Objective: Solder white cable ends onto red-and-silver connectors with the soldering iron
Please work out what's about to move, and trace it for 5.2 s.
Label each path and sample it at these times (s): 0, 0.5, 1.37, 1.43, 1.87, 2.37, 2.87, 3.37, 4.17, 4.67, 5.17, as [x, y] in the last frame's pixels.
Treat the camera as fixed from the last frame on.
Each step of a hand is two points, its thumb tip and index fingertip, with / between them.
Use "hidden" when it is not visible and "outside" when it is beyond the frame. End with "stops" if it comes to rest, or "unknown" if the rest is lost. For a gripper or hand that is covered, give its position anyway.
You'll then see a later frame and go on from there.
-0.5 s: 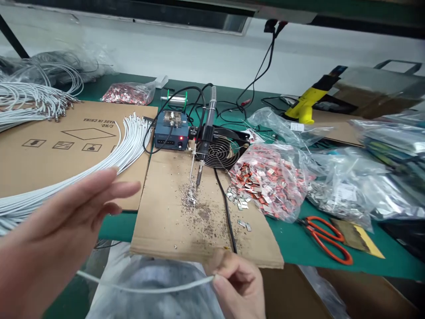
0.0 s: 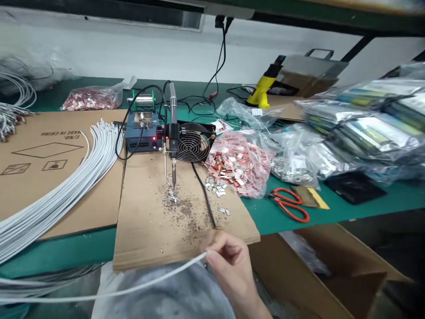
white cable: [113, 294] [67, 304] [62, 309] [62, 310] [101, 268] [125, 242] [125, 237] [127, 231] [128, 228] [130, 224] [128, 230]
red-and-silver connector: hidden hidden hidden hidden hidden hidden [184, 187] [177, 187] stops
right hand: [202, 251]/[205, 258] [197, 250]/[201, 261] [176, 253]/[182, 259] [175, 252]/[182, 261] [214, 192]/[209, 185] [217, 162]/[217, 165] [182, 186]/[181, 190] [174, 187]/[174, 188] stops

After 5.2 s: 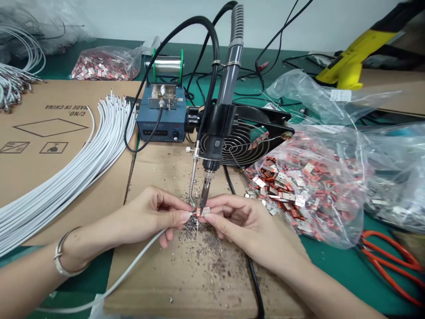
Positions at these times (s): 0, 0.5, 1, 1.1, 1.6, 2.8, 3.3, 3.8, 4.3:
right hand: [202, 216]/[201, 210] [205, 219]/[204, 212] [206, 217]/[204, 211] [206, 215]/[203, 210] [204, 217]/[204, 213] [206, 217]/[205, 214] [203, 217]/[202, 211] [208, 221]/[206, 218] [205, 219]/[204, 215]

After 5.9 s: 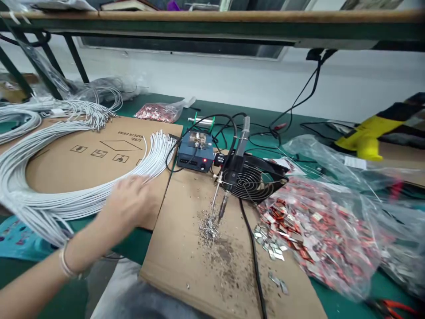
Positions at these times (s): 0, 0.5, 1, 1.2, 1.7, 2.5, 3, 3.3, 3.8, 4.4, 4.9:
white cable: hidden [123, 167] [116, 259] [120, 261] [123, 258] [113, 257] [112, 261] [111, 256] [114, 262] [103, 263] [110, 259]
left hand: [155, 205]/[154, 191] [121, 174]/[122, 174] [242, 316]/outside [222, 318]/outside [212, 317]/outside [193, 292]/[208, 293] [182, 284]/[207, 284] [195, 296]/[199, 314] [197, 298]/[201, 315] [201, 305]/outside [205, 317]/outside

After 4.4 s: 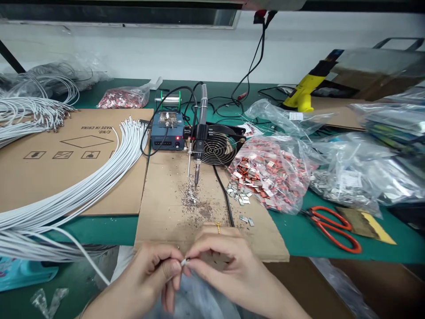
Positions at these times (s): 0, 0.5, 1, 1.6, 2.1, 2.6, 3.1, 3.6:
white cable: [86, 256] [92, 249] [150, 248] [144, 230] [151, 222] stops
left hand: [186, 256]/[178, 282] [189, 263]/[187, 291] [176, 224]/[170, 223] [192, 191]/[191, 196] [193, 190]/[194, 200] [192, 190]/[195, 195] stops
right hand: [189, 262]/[187, 265] [183, 274]/[193, 274] [248, 174]/[247, 176] [203, 190]/[201, 189] [197, 189]/[199, 189] [198, 187]/[200, 189] stops

